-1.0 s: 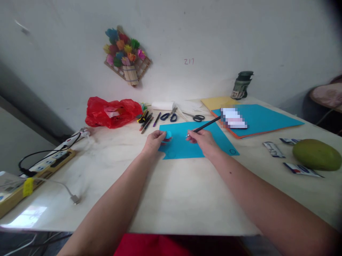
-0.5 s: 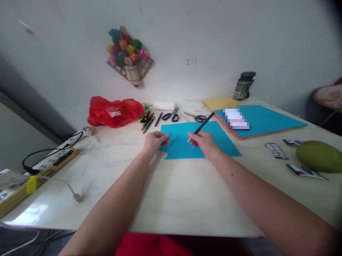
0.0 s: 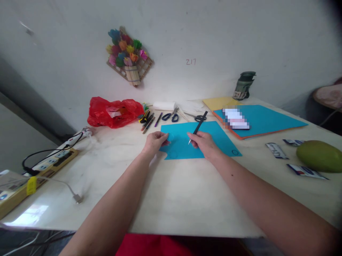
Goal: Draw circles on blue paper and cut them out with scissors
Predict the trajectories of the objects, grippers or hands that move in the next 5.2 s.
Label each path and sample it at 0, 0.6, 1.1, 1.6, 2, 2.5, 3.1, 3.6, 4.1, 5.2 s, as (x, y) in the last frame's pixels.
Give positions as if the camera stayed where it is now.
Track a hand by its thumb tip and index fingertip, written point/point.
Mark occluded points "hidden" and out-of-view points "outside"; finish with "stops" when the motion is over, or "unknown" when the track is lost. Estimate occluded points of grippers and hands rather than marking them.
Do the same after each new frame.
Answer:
black pen: (198, 127) (199, 128) (204, 130) (206, 130) (205, 130) (202, 130) (198, 132) stops
small blue paper circle: (169, 138) (171, 139) (177, 144) (183, 149) (183, 148) (182, 147) (182, 148) (181, 148) (178, 146) (178, 147)
left hand: (171, 134)/(168, 138) (172, 136)/(168, 141) (176, 141)/(175, 146) (183, 146)/(181, 149) (182, 149)/(181, 144) (181, 149)/(178, 143) (183, 153)/(179, 146) (184, 153)/(179, 146) (174, 140)/(172, 142) (180, 148)/(176, 143)
right hand: (188, 133)/(192, 142) (188, 134)/(189, 142) (188, 135)/(188, 136) (190, 132)/(190, 134) (188, 135)/(190, 136) (187, 137)/(189, 139) (184, 140)/(186, 143) stops

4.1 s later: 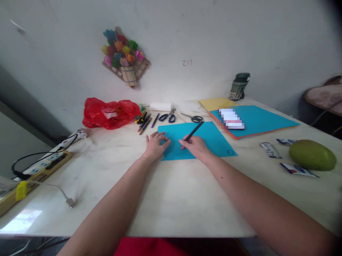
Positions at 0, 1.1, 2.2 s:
left hand: (170, 141)/(169, 143) (177, 149)/(173, 144) (177, 151)/(172, 150)

